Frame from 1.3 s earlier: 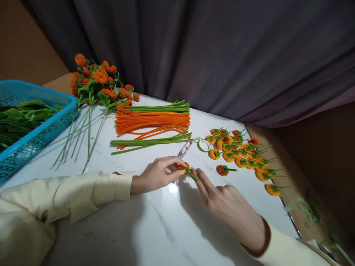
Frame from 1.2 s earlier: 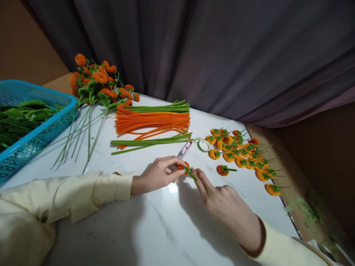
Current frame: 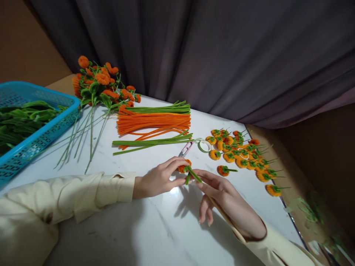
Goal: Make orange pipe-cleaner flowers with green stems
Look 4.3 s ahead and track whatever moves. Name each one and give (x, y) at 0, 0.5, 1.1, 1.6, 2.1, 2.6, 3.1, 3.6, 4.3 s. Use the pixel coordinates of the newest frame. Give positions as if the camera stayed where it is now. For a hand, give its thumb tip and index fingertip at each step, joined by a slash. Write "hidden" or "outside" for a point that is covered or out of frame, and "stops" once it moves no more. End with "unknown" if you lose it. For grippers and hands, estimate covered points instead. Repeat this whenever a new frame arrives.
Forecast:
orange pipe-cleaner flower with green stem: (186, 168) (186, 172) (188, 178) (186, 177) (192, 191) (193, 187) (192, 193) (197, 191) (192, 195)
thin wooden stick: (224, 214) (224, 222) (229, 228) (200, 192) (206, 170) stops
left hand: (185, 179)/(191, 167) (186, 173)/(188, 171) (191, 178)/(189, 179) (190, 174)/(187, 174) (194, 188)/(191, 190) (192, 185)/(192, 185) (200, 187)/(195, 189) (195, 190)/(197, 193) (198, 189)/(194, 190)
right hand: (193, 179)/(186, 170) (195, 185)/(185, 177) (200, 188)/(190, 185) (202, 192)/(198, 192) (202, 196)/(193, 199) (197, 190)/(192, 195) (204, 206)/(194, 194) (206, 195)/(199, 202) (204, 196)/(198, 201)

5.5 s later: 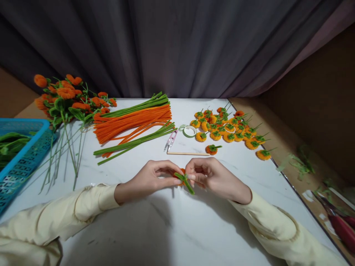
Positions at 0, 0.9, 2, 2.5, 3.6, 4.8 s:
orange pipe-cleaner flower with green stem: (183, 178) (178, 179) (170, 152) (172, 155) (170, 158) (173, 167)
thin wooden stick: (189, 154) (189, 154) (193, 161) (198, 196) (202, 187) hidden
left hand: (182, 183)/(183, 176) (175, 165)/(185, 170) (167, 151)/(170, 147) (172, 158)/(171, 150) (171, 162)/(174, 150) (176, 170)/(181, 169)
right hand: (186, 175)/(189, 181) (183, 172)/(181, 178) (187, 161)/(186, 166) (176, 164)/(172, 169) (178, 162)/(172, 156) (190, 172)/(169, 170)

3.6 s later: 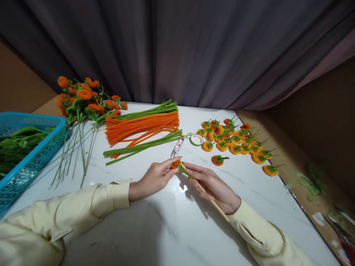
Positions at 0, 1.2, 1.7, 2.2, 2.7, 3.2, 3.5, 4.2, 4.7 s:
orange pipe-cleaner flower with green stem: (177, 165) (180, 174) (176, 162) (176, 167) (177, 164) (178, 165) (178, 158) (175, 160) (175, 163)
thin wooden stick: (209, 198) hidden (206, 192) (186, 175) (186, 170) (186, 169) (188, 161) (187, 165) (188, 165)
left hand: (178, 169)/(181, 158) (184, 178)/(188, 177) (182, 168)/(179, 158) (180, 173)/(179, 164) (182, 172)/(180, 164) (178, 173)/(182, 168) (182, 170)/(188, 159) (181, 159)/(181, 165) (178, 157)/(179, 168)
right hand: (186, 170)/(179, 163) (197, 181)/(177, 177) (186, 172)/(177, 168) (182, 174)/(177, 166) (182, 171)/(175, 170) (190, 175)/(175, 172) (188, 165)/(181, 168) (186, 166)/(185, 178) (186, 166)/(182, 175)

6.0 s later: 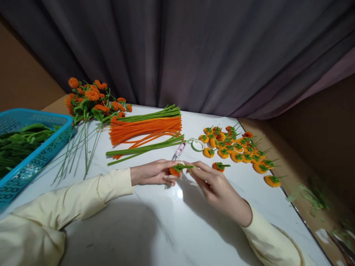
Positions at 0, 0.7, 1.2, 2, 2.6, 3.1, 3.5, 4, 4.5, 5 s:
orange pipe-cleaner flower with green stem: (176, 170) (184, 182) (186, 181) (186, 185) (188, 188) (188, 189) (188, 187) (187, 188) (186, 189) (185, 193)
thin wooden stick: (191, 171) (205, 180) stops
left hand: (180, 162)/(181, 176) (187, 175)/(181, 188) (181, 173)/(182, 174) (181, 177)/(180, 182) (183, 179)/(182, 185) (183, 179)/(182, 184) (182, 179)/(181, 184) (183, 179)/(181, 184) (184, 178)/(180, 185) (186, 183)/(183, 188)
right hand: (195, 176)/(182, 175) (194, 186)/(189, 185) (197, 187)/(191, 187) (196, 191)/(186, 182) (199, 188)/(190, 185) (199, 186)/(191, 186) (200, 188)/(193, 185) (201, 196)/(190, 186) (199, 197)/(189, 186) (202, 201)/(189, 191)

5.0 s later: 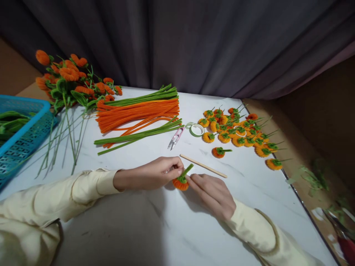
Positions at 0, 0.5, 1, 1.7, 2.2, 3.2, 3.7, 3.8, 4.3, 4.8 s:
orange pipe-cleaner flower with green stem: (181, 181) (184, 173) (183, 173) (183, 165) stops
left hand: (183, 170)/(179, 176) (181, 165)/(179, 172) (181, 168)/(178, 172) (179, 157)/(182, 159) (183, 162)/(189, 161) (182, 170)/(179, 158) (182, 171)/(181, 167) (182, 171)/(181, 167) (181, 170)/(179, 170) (180, 162)/(173, 160)
right hand: (200, 189)/(185, 180) (191, 170)/(189, 176) (190, 170)/(186, 177) (200, 167)/(191, 173) (196, 168)/(187, 170) (187, 162)/(185, 167) (194, 169)/(187, 171) (194, 169)/(188, 171) (188, 166)/(188, 170) (188, 161)/(186, 164)

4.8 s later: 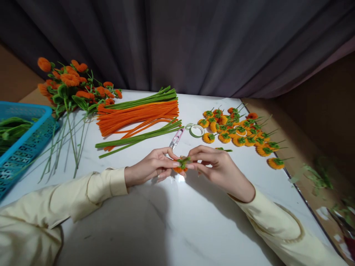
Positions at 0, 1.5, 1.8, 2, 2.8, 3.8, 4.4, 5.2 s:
orange pipe-cleaner flower with green stem: (181, 166) (181, 161) (179, 165) (178, 168) (182, 164) (179, 167) (181, 158) (180, 162)
left hand: (180, 164)/(174, 161) (179, 160)/(174, 159) (182, 172)/(177, 164) (182, 175)/(179, 166) (182, 165)/(182, 157) (180, 172)/(177, 171) (179, 162)/(181, 160) (177, 163)/(182, 159)
right hand: (188, 163)/(186, 165) (191, 163)/(187, 164) (192, 166)/(191, 168) (191, 169)/(186, 172) (188, 164)/(182, 162) (184, 165)/(181, 172) (183, 165)/(182, 155) (189, 167)/(180, 159)

